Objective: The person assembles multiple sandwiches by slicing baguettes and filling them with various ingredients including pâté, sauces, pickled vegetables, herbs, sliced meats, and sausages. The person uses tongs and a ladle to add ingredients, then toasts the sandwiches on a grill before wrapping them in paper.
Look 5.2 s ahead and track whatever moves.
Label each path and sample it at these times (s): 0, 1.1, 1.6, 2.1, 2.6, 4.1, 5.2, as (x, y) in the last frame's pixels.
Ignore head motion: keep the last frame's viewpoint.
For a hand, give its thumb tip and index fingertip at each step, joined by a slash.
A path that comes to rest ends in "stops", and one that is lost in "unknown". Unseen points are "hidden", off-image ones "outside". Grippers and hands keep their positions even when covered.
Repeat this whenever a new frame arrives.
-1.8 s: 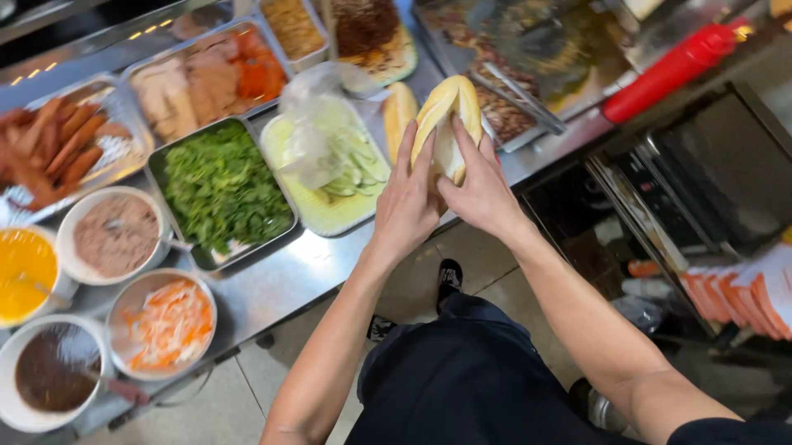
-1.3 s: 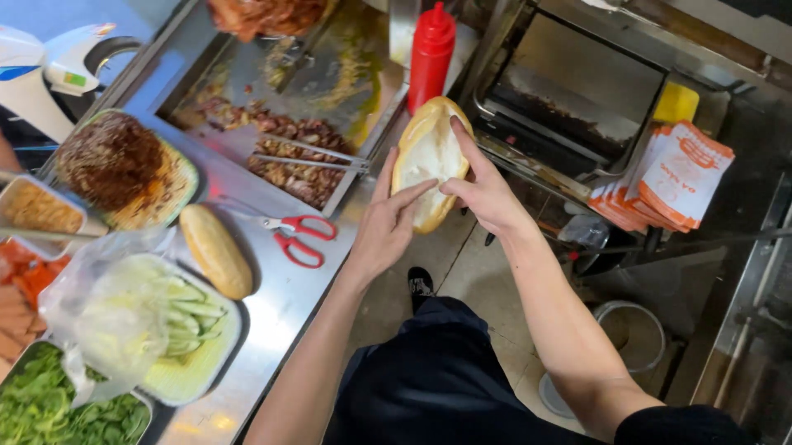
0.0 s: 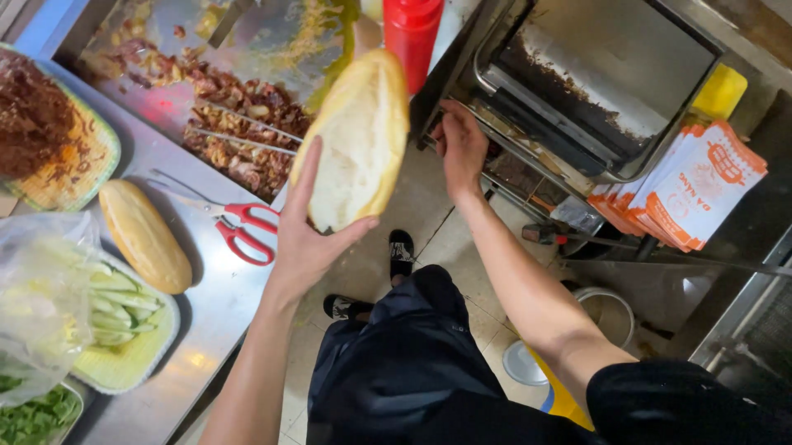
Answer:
split baguette roll: (353, 146) outside outside outside outside outside outside
left hand: (375, 225)/(317, 138) outside outside outside outside outside outside
right hand: (449, 117)/(441, 106) outside outside outside outside outside outside

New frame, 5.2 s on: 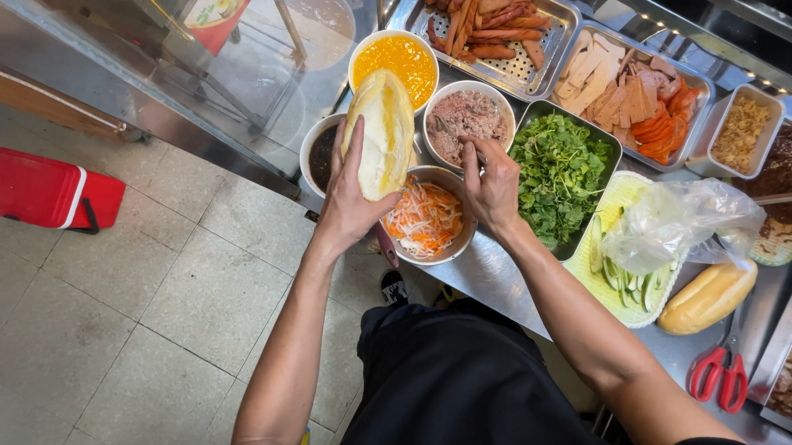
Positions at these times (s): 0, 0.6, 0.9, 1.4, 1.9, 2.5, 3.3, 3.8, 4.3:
split baguette roll: (380, 135) (424, 110) (419, 105) (408, 118) (540, 153) outside (771, 350) (787, 357) (790, 354)
metal pâté spoon: (471, 147) (469, 131) (467, 143) (517, 97) (500, 125) (484, 150) stops
left hand: (396, 195)/(356, 114) (429, 180)/(410, 82) (424, 178)/(412, 77) (418, 190)/(402, 92) (578, 242)/(599, 116) outside outside outside outside
right hand: (466, 148)/(462, 139) (486, 163)/(478, 152) (515, 153)/(500, 151) (554, 105)/(540, 98) (601, 193)/(609, 177) outside outside outside outside

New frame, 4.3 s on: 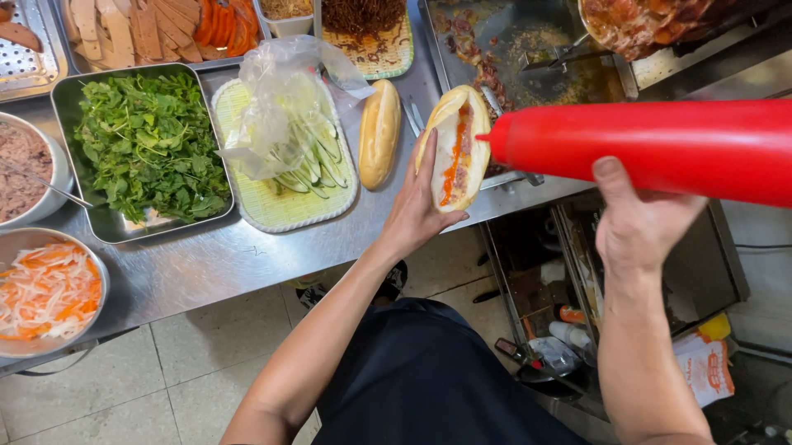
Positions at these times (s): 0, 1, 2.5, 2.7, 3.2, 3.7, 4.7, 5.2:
split baguette roll: (454, 148) (424, 131) (425, 118) stops
split baguette roll: (379, 133) (379, 133) (283, 152) (219, 169) (117, 145) outside outside outside
red squeeze bottle: (643, 148) (625, 160) (555, 233) (555, 233) hidden hidden hidden hidden
left hand: (469, 218)/(430, 126) (460, 184)/(423, 109) (266, 210)/(219, 151) (146, 226)/(98, 164) (111, 235)/(15, 166) outside outside outside
right hand: (605, 167)/(655, 139) (657, 170)/(612, 158) (265, 187)/(267, 92) (220, 190)/(211, 88) (112, 212)/(52, 125) outside outside outside

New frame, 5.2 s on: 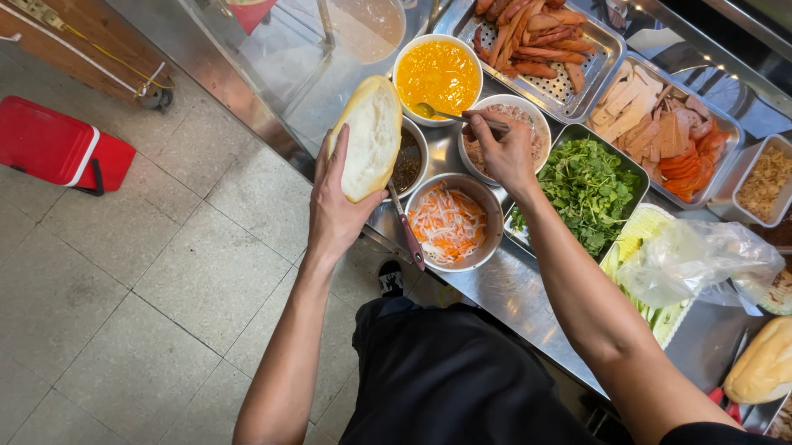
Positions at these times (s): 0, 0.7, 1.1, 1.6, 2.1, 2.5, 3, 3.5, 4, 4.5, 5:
split baguette roll: (369, 138) (373, 142) (378, 141) (422, 113) (405, 101) (412, 105) (445, 109) (437, 108) (444, 119) (467, 92) (466, 104)
metal spoon for yellow spread: (455, 117) (450, 115) (464, 120) (469, 155) (433, 196) (444, 131) stops
metal pâté spoon: (511, 163) (511, 163) (511, 163) (511, 163) (511, 163) (511, 163) (528, 141) (513, 165) (533, 147) (495, 180) (559, 89)
left hand: (386, 197)/(344, 122) (389, 197)/(348, 122) (394, 198)/(353, 119) (419, 181)/(402, 99) (397, 176)/(381, 90) (415, 165)/(384, 86) (443, 171)/(418, 89) (441, 168)/(411, 88) (437, 178)/(426, 93) (456, 162)/(444, 63) (453, 177)/(442, 81)
right hand: (474, 121)/(467, 116) (467, 121)/(460, 117) (498, 124)/(485, 121) (502, 172)/(487, 167) (466, 233)/(459, 219) (447, 156)/(466, 118) (536, 147)/(534, 138) (510, 160)/(504, 151) (566, 158)/(552, 148) (527, 204)/(516, 195) (582, 106)/(571, 95)

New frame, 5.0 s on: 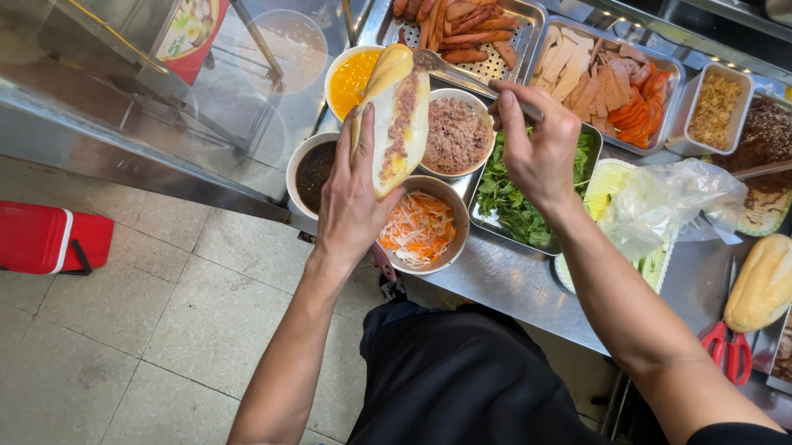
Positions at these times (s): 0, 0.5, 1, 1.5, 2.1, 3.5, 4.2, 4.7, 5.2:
split baguette roll: (395, 120) (363, 101) (553, 136) outside outside outside outside outside outside
metal pâté spoon: (480, 84) (438, 184) (451, 160) (461, 142) stops
left hand: (404, 191)/(362, 106) (383, 166)/(329, 84) (531, 224)/(513, 121) outside outside outside outside outside outside
right hand: (508, 96)/(496, 86) (480, 201)/(470, 190) (558, 192)/(561, 175) outside outside outside outside outside outside

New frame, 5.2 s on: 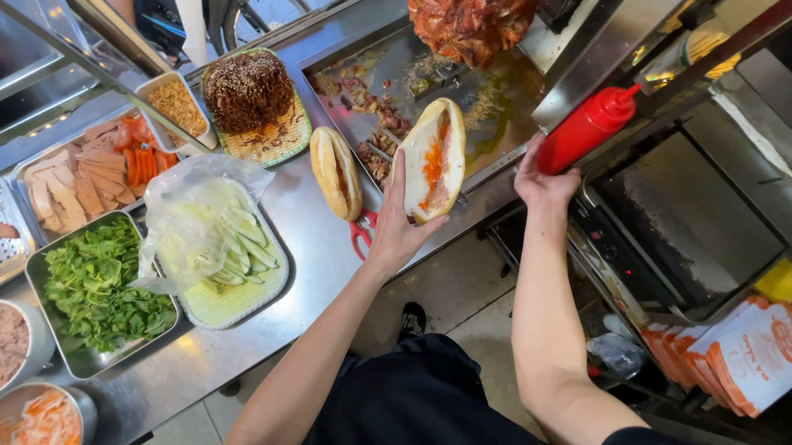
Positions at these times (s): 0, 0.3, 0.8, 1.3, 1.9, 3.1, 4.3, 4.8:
split baguette roll: (432, 161) (351, 174) (87, 314) outside outside outside (38, 373) (42, 373)
red squeeze bottle: (585, 130) (571, 139) stops
metal tongs: (386, 148) (415, 148) (236, 214) outside outside outside (16, 441) outside
left hand: (447, 221)/(396, 149) (377, 214)/(310, 173) (141, 338)/(39, 346) outside (46, 385)/outside (58, 373)/outside (110, 385)/outside (108, 388)/outside
right hand: (577, 160)/(549, 139) (431, 176)/(448, 157) (332, 200)/(343, 181) (93, 326)/(84, 303) (3, 397)/(13, 357) (42, 367)/(48, 332) (201, 341)/(212, 313) (197, 356)/(211, 325)

